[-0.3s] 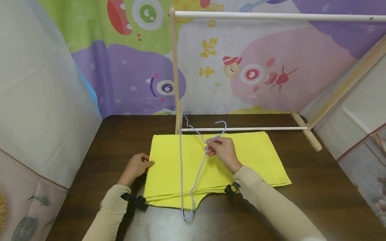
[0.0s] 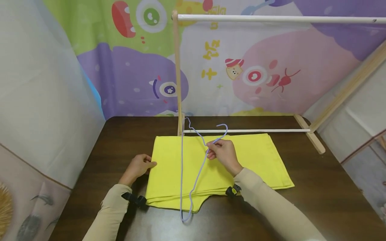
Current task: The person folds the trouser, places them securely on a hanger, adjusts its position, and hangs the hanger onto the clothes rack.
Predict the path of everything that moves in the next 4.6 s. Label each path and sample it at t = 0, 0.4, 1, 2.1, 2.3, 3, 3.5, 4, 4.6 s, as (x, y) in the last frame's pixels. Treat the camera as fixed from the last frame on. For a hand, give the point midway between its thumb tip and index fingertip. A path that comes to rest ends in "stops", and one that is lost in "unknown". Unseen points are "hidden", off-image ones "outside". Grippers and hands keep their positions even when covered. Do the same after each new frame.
yellow trousers: (212, 169) (213, 168) (216, 168) (224, 172) stops
left hand: (155, 161) (157, 159) (173, 153) (194, 157) (192, 162) (184, 189) (187, 183) (194, 190) (192, 182)

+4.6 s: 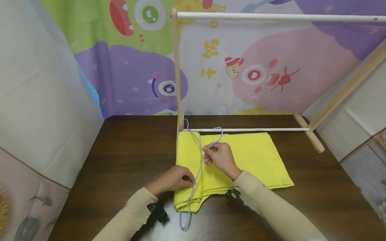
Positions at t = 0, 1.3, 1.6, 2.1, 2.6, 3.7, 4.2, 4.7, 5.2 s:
yellow trousers: (224, 171) (232, 162) (233, 162) (230, 166) (230, 166) (230, 166) (230, 166) (230, 166) (229, 159)
light purple wire hanger: (194, 163) (192, 163) (192, 163) (190, 162) (182, 163) (167, 165) stops
left hand: (192, 181) (179, 156) (179, 157) (178, 157) (172, 153) (161, 146) stops
right hand: (200, 148) (195, 147) (194, 146) (189, 146) (181, 146) (181, 156) (191, 148) (201, 150) (191, 156)

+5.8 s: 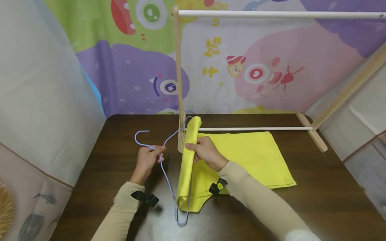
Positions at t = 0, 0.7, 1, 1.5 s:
yellow trousers: (228, 157) (194, 176) (200, 164) hidden
right hand: (184, 145) (184, 129) (194, 121) unknown

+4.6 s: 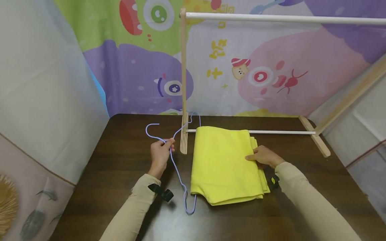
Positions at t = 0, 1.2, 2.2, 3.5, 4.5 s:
right hand: (244, 158) (246, 157) (248, 159) (232, 140) (195, 147)

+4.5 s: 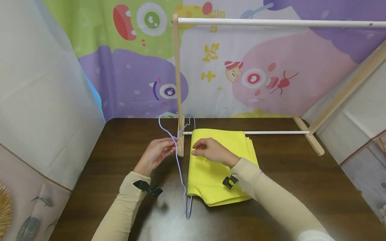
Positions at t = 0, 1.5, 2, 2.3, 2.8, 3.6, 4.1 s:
yellow trousers: (221, 169) (221, 169) (222, 158) (220, 149) (220, 166) (218, 161) hidden
light purple wire hanger: (183, 158) (184, 158) (185, 153) (189, 144) (195, 137) (208, 126) hidden
left hand: (175, 140) (181, 130) (183, 125) (187, 116) (191, 106) (199, 90) unknown
right hand: (190, 149) (176, 162) (178, 157) (182, 152) (188, 143) (201, 129) unknown

